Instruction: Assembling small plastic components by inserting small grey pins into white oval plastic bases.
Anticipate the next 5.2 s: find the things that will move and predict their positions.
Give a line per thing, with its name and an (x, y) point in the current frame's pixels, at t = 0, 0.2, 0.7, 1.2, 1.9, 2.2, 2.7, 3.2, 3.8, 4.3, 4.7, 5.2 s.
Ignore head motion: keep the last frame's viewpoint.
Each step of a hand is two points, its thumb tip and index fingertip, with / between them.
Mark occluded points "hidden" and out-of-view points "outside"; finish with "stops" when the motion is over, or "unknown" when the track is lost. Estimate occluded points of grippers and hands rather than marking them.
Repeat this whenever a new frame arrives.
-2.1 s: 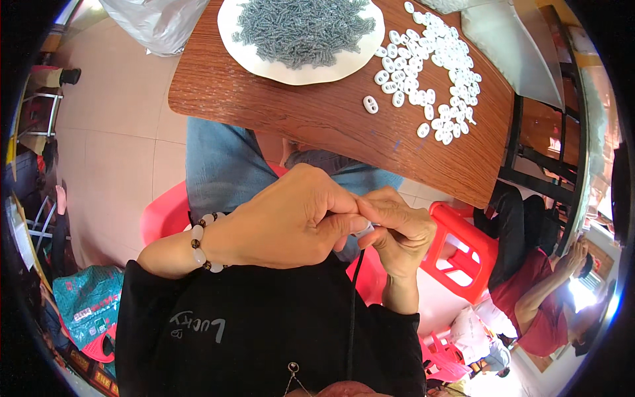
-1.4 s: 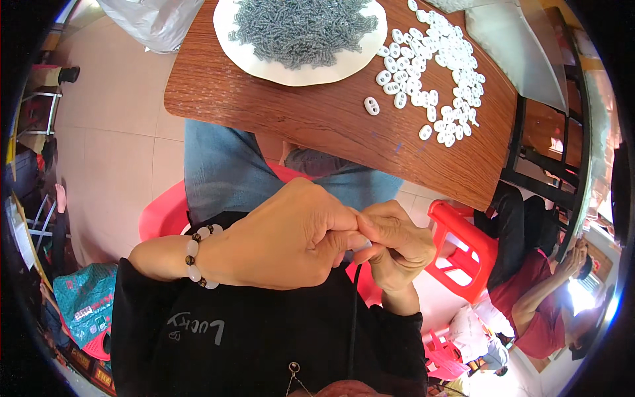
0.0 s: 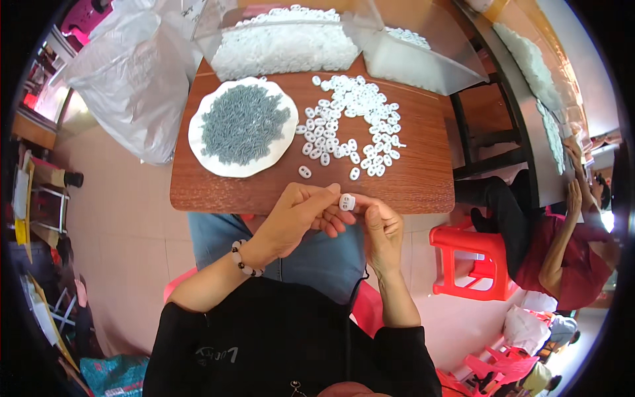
white two-hole plastic assembly: (352, 145) (352, 145) (352, 145) (352, 145) (352, 145) (349, 146) (344, 147) (307, 202) (305, 214) stops
left hand: (335, 186)/(350, 208) (343, 177)/(356, 202) (427, 12)/(412, 23) (415, 62)/(399, 63) (299, 248)/(294, 256) (297, 244)/(302, 241) (294, 221)/(302, 224) (297, 211)/(312, 203) (297, 218)/(308, 216) (297, 217)/(305, 216) (297, 215)/(306, 216) (297, 214)/(310, 219)
right hand: (373, 207)/(351, 197) (379, 203)/(358, 193) (393, 202)/(372, 191) (394, 194)/(376, 189) (362, 172)/(364, 156) (344, 159)/(347, 143) (348, 152)/(350, 145) (319, 214)/(314, 207) (306, 228)/(307, 203) (306, 220)/(310, 212) (311, 212)/(315, 214) (312, 213)/(317, 217)

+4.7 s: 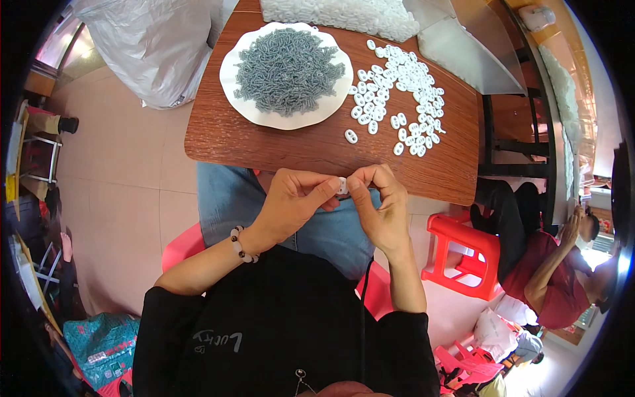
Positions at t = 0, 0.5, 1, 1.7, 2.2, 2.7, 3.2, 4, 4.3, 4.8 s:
white two-hole plastic assembly: (342, 186) (344, 186) (347, 184) (351, 190) (264, 70) (257, 20) (260, 28) (268, 41) stops
white plate of grey pins: (286, 74) (286, 74) (286, 74) (286, 74) (286, 74) (286, 70) (284, 99) (282, 96) (280, 100) (281, 102)
left hand: (339, 183)/(344, 185) (340, 182)/(349, 188) (339, 181)/(348, 185) (345, 188)/(353, 192) (251, 66)/(267, 79) (255, 20)/(254, 31) (259, 28)/(254, 38) (256, 40)/(258, 42) (249, 60)/(252, 55) (245, 66)/(250, 62)
right hand: (352, 181)/(354, 185) (354, 183)/(358, 187) (351, 195)/(361, 176) (356, 198)/(363, 188) (366, 186)/(370, 182) (310, 137)/(296, 120) (315, 180)/(298, 161) (312, 173)/(298, 158) (343, 83)/(335, 67) (330, 51)/(306, 42)

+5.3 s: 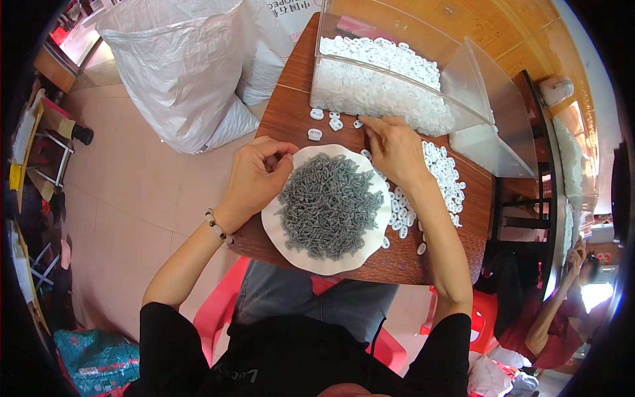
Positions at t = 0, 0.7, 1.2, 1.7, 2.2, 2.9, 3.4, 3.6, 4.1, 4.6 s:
white plate of grey pins: (326, 207) (326, 207) (326, 207) (326, 207) (326, 207) (326, 207) (325, 205) (322, 202) (352, 202) (352, 202)
small white plastic insert: (357, 124) (365, 135) (377, 213) (380, 286) (375, 279) (348, 269) (308, 253) (305, 249) (325, 241) (386, 282)
small bunch of white oval bases: hidden hidden (374, 164) (374, 164) (374, 164) (373, 163) (384, 167) (403, 181) hidden hidden
left hand: (289, 157)/(295, 152) (288, 153)/(294, 150) (345, 224)/(348, 217) (379, 291)/(376, 286) (374, 284)/(372, 280) (347, 268)/(348, 269) (308, 257)/(307, 255) (302, 248)/(301, 248) (322, 243)/(325, 244) (384, 282)/(384, 283)
right hand: (378, 134)/(365, 122) (369, 136)/(366, 137) (384, 216)/(376, 207) (383, 291)/(378, 281) (379, 284)/(374, 275) (377, 184)/(368, 143) (384, 187)/(377, 169) (399, 195)/(397, 176) (431, 212)/(430, 201) (389, 286)/(390, 276)

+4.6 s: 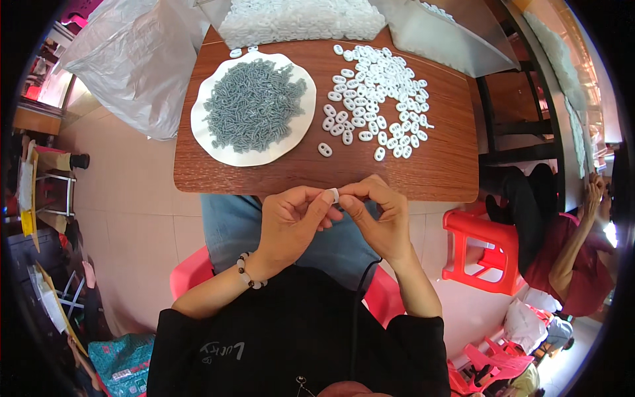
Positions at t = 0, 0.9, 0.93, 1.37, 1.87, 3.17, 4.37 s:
small white plastic insert: (334, 196) (340, 198) (340, 198) (358, 196) (401, 167) (400, 169) (384, 151)
small grey pin: hidden hidden hidden hidden hidden (255, 112) (273, 106)
left hand: (329, 194)/(336, 199) (338, 202)/(342, 205) (339, 202)/(342, 205) (353, 201)/(354, 208) (340, 94)/(338, 88) (248, 112)/(245, 101) (266, 106)/(271, 109)
right hand: (341, 201)/(341, 189) (349, 206)/(350, 202) (349, 205)/(351, 203) (362, 202)/(363, 200) (405, 170)/(401, 173) (404, 170)/(400, 173) (390, 151)/(386, 155)

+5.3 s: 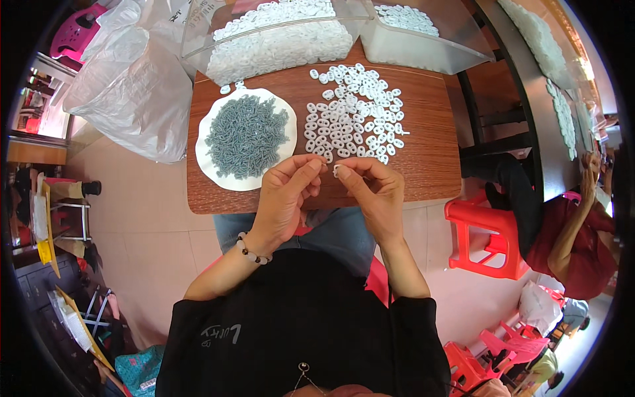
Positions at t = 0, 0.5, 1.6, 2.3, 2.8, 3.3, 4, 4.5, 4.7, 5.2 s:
small white plastic insert: (337, 171) (337, 165) (334, 174) (332, 177) (332, 180) (331, 179) (330, 181) (328, 183) (330, 180) (334, 179)
small grey pin: (326, 164) (328, 167) (327, 173) (327, 175) stops
left hand: (313, 165)/(322, 161) (314, 170)/(323, 169) (316, 172)/(323, 172) (321, 177)/(325, 173) (322, 180)/(325, 176) (320, 179)/(324, 177) (318, 179)/(323, 178) (319, 183)/(324, 179) (316, 180)/(323, 177) (314, 179)/(322, 177)
right hand: (344, 171)/(340, 167) (343, 170)/(341, 163) (339, 176)/(340, 172) (338, 180)/(338, 175) (338, 181)/(336, 179) (338, 179)/(336, 178) (337, 181)/(335, 180) (334, 184)/(333, 181) (337, 181)/(336, 178) (339, 181)/(338, 178)

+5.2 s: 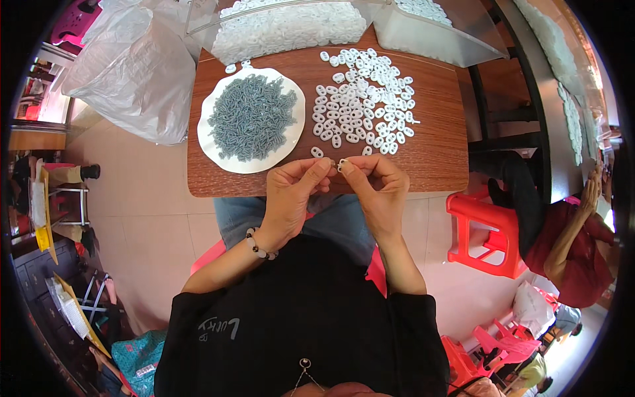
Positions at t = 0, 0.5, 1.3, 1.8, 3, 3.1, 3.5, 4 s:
small white plastic insert: (342, 165) (345, 165) (278, 93) (247, 63) stops
small grey pin: (334, 165) (332, 166) (290, 184) (304, 183) (324, 175) (325, 174) (325, 171) (322, 165)
left hand: (322, 163)/(330, 162) (321, 166)/(329, 167) (281, 183)/(288, 183) (296, 182)/(303, 183) (317, 173)/(322, 176) unknown
right hand: (348, 167)/(347, 164) (352, 165)/(349, 161) (246, 59)/(245, 55) (362, 69)/(363, 65) (367, 104)/(363, 98) (367, 104)/(363, 98) (363, 104)/(363, 99) (376, 104)/(376, 95)

